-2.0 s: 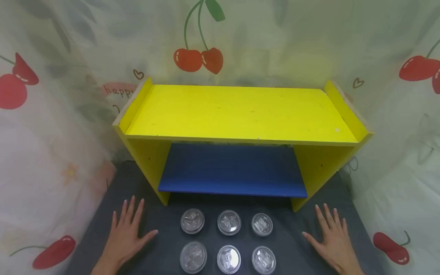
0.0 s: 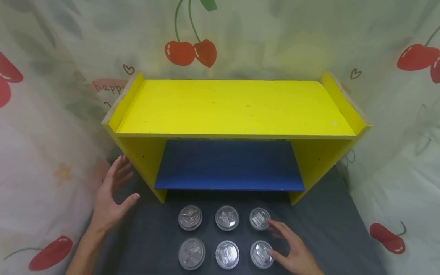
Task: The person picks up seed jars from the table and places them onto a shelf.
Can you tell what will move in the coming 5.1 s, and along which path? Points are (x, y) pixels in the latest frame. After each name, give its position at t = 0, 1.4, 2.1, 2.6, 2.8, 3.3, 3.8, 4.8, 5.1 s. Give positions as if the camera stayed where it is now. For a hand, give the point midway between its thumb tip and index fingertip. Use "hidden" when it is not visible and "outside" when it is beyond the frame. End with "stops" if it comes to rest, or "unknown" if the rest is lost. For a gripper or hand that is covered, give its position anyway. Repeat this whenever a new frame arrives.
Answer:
clear plastic seed jar with orange label: (262, 254) (262, 254) (262, 254) (260, 252) (260, 250) (263, 238) (258, 226) (245, 201) (239, 196)
left hand: (137, 174) (117, 138) (118, 127) (118, 119) (117, 116) (117, 114) stops
right hand: (266, 232) (254, 245) (254, 246) (253, 245) (253, 243) (257, 231) (253, 221) (238, 197) (233, 194)

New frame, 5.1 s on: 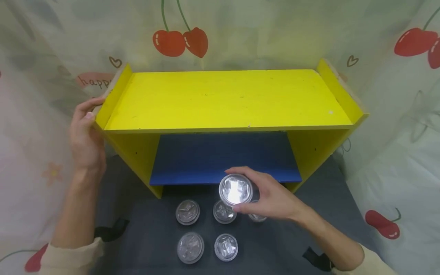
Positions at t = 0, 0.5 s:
clear plastic seed jar with orange label: (236, 191) (229, 182)
right hand: (229, 189) (223, 181)

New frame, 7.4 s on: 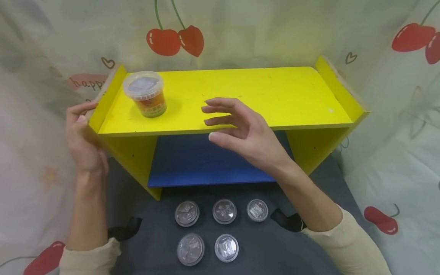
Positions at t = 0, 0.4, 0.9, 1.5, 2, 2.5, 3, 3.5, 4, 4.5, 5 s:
right hand: (210, 121) (222, 134) (237, 154) (247, 175) (253, 182) (259, 187) (261, 193) (263, 198) (261, 201) (259, 204) (256, 205)

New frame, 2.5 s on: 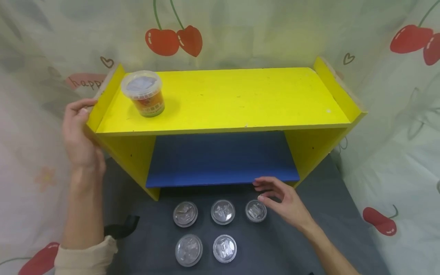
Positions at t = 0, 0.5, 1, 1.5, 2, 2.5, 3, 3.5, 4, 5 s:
right hand: (257, 187) (260, 193) (261, 198) (259, 202) (257, 205) (254, 206) (254, 206) (255, 205) (254, 206) (259, 203)

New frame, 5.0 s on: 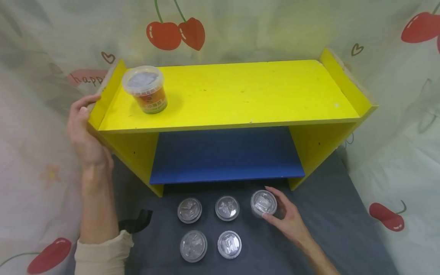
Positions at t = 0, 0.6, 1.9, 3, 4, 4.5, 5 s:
clear plastic seed jar with orange label: (263, 204) (262, 203) (264, 186) (261, 161) (244, 110) (237, 90) (232, 77)
right hand: (263, 199) (263, 198) (265, 182) (262, 151) (246, 99) (240, 80) (236, 65)

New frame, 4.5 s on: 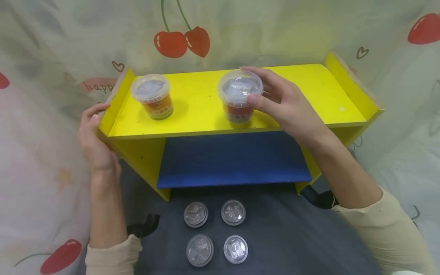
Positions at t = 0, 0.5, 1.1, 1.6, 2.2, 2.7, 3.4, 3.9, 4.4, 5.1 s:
clear plastic seed jar with orange label: (240, 96) (235, 84) stops
right hand: (243, 86) (239, 72) (240, 71) (239, 74) (239, 73) (249, 71) (266, 101) (274, 126) (271, 152) (261, 177)

